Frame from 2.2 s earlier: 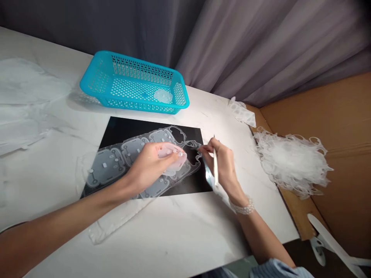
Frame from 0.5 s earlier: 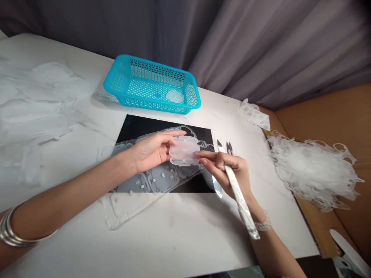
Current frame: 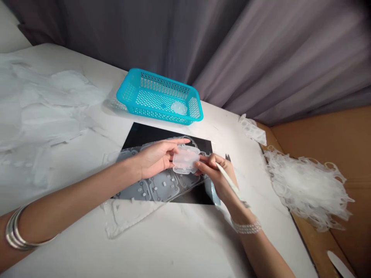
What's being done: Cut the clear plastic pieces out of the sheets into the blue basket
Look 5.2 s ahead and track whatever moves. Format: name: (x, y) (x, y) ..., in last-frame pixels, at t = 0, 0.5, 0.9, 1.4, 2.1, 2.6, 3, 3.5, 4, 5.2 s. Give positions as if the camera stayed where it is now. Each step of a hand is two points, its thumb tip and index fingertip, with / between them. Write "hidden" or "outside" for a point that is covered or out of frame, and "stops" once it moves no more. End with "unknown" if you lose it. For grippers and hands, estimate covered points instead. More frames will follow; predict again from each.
white craft knife: (230, 182) (183, 118) (214, 153) (218, 154) (201, 148) (195, 152) (187, 167) (181, 173) (259, 143) (220, 154)
clear plastic sheet: (152, 181) (152, 181) (148, 182) (164, 175) (158, 179) (158, 179) (158, 179) (158, 179) (160, 177) (169, 177)
clear plastic piece: (186, 160) (174, 107) stops
clear plastic piece: hidden (167, 140) (167, 140) (167, 140) (167, 140) (167, 140) (167, 140) (167, 140) (216, 142) (163, 145)
left hand: (182, 150)/(189, 139) (160, 116)/(166, 111) (163, 140)/(167, 134) (166, 158)/(178, 152) (171, 168)/(174, 154) (171, 170)/(175, 154) (171, 170)/(173, 155) (168, 170)/(173, 155) (169, 169)/(176, 155) (170, 138)/(173, 139)
right hand: (198, 162)/(216, 170) (187, 105)/(186, 108) (208, 144)/(216, 150) (218, 148)/(220, 147) (181, 145)/(177, 146) (178, 148)/(173, 151) (176, 155)/(170, 151) (174, 155)/(165, 149) (245, 133)/(235, 134) (207, 142)/(215, 149)

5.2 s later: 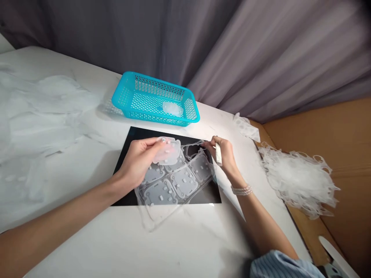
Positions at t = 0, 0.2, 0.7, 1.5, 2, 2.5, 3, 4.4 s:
white craft knife: (219, 154) (217, 154) (221, 161) (228, 162) (229, 162) (228, 162) (229, 162) (229, 170)
clear plastic piece: (167, 151) (168, 152) (171, 155) (178, 152) (178, 151) (178, 151) (178, 152) (187, 141)
left hand: (170, 141)/(173, 141) (167, 138)/(173, 138) (164, 142)/(176, 142) (177, 162)/(181, 146) (178, 163)/(181, 148) (176, 163)/(179, 147) (175, 164)/(178, 150) (168, 140)/(173, 145)
right hand: (205, 142)/(214, 148) (204, 140)/(214, 148) (187, 153)/(204, 155) (192, 150)/(211, 155) (192, 150)/(212, 155) (192, 150)/(211, 155) (192, 150)/(212, 155) (196, 148)/(216, 159)

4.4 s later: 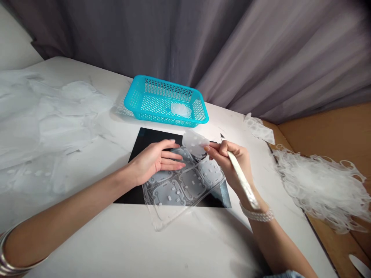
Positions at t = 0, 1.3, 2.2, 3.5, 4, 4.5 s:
white craft knife: (240, 174) (260, 135) (233, 183) (283, 169) (321, 242) (250, 193)
clear plastic sheet: (179, 182) (181, 180) (172, 178) (161, 174) (168, 177) (168, 177)
clear plastic piece: (195, 142) (182, 110) stops
clear plastic piece: (210, 172) (210, 172) (210, 172) (234, 161) (201, 183) (198, 180)
left hand: (177, 140)/(181, 146) (169, 155)/(175, 147) (196, 192)/(202, 179) (192, 194)/(200, 177) (204, 158)/(212, 178) (207, 184)/(208, 185)
right hand: (205, 150)/(226, 162) (238, 120)/(228, 127) (209, 174)/(202, 172) (257, 162)/(251, 157) (256, 206)/(236, 195) (210, 175)/(232, 180)

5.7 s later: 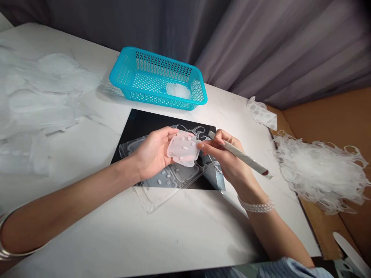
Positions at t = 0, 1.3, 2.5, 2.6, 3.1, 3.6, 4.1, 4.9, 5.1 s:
white craft knife: (241, 155) (246, 155) (231, 132) (233, 141) (223, 137) (196, 147) (193, 151) (183, 178) (187, 174)
clear plastic sheet: (165, 164) (165, 164) (166, 164) (169, 166) (172, 160) stops
clear plastic piece: (184, 148) (186, 149) (178, 90) stops
left hand: (180, 130)/(194, 134) (174, 120)/(191, 133) (159, 129)/(166, 125) (158, 131)/(164, 129) (157, 128)/(160, 128) (160, 160)/(166, 150) (161, 162)/(166, 150) stops
right hand: (201, 143)/(222, 147) (210, 137)/(229, 146) (213, 117)/(227, 123) (212, 131)/(228, 136) (215, 120)/(223, 125) (173, 139)/(170, 136) (171, 143)/(166, 144) (169, 155)/(160, 149) (168, 152)/(160, 148)

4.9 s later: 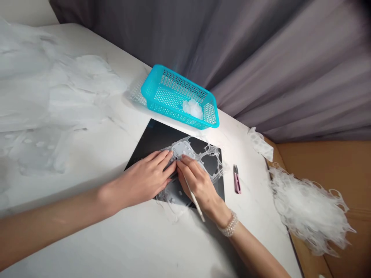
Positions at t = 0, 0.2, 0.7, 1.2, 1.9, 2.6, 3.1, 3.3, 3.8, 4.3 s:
white craft knife: (192, 196) (196, 192) (198, 187) (273, 174) (221, 170) (225, 167) (226, 164) (226, 164) (227, 164) (234, 164)
clear plastic sheet: (180, 174) (180, 174) (180, 174) (189, 177) (191, 181) stops
clear plastic piece: (183, 150) (183, 150) (183, 150) (217, 150) (187, 173) (174, 155) (176, 158) (177, 158) (178, 158) (184, 156)
left hand: (169, 176)/(174, 161) (170, 177)/(173, 161) (167, 176)/(174, 162) (184, 156)/(186, 161) (192, 167)/(190, 173) (167, 141)/(180, 142) (169, 143)/(181, 145) (168, 142)/(179, 145) (167, 142)/(178, 145) (175, 149)/(181, 150)
right hand: (181, 170)/(173, 163) (180, 167)/(172, 161) (190, 159)/(181, 152) (240, 159)/(231, 153) (193, 156)/(210, 159) (196, 152)/(213, 157) (191, 156)/(210, 157) (193, 155)/(210, 157) (194, 154)/(210, 157) (200, 152)/(216, 156)

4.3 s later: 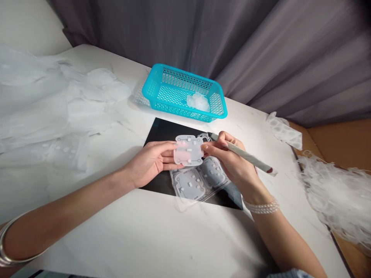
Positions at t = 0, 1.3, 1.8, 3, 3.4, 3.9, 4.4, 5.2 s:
white craft knife: (243, 154) (235, 159) (244, 161) (245, 196) (237, 199) (234, 240) (218, 224) (351, 206)
clear plastic sheet: (197, 175) (197, 175) (197, 175) (193, 165) (190, 164) (190, 164) (190, 164) (193, 168)
clear plastic piece: (188, 151) (179, 156) (184, 154) (199, 102) stops
clear plastic piece: (214, 172) (214, 172) (214, 172) (214, 172) (214, 172) (214, 172) (214, 172) (271, 174)
left hand: (178, 144)/(187, 145) (176, 146)/(184, 137) (172, 137)/(184, 135) (185, 189)/(196, 173) (190, 198)/(202, 183) (189, 198)/(201, 183) (187, 196)/(198, 183) (196, 195)/(208, 182)
right hand: (205, 145)/(224, 148) (197, 149)/(215, 152) (201, 148)/(221, 151) (214, 179)/(211, 173) (209, 181)/(203, 178) (212, 197)/(203, 194) (206, 189)/(196, 179) (310, 179)/(305, 172)

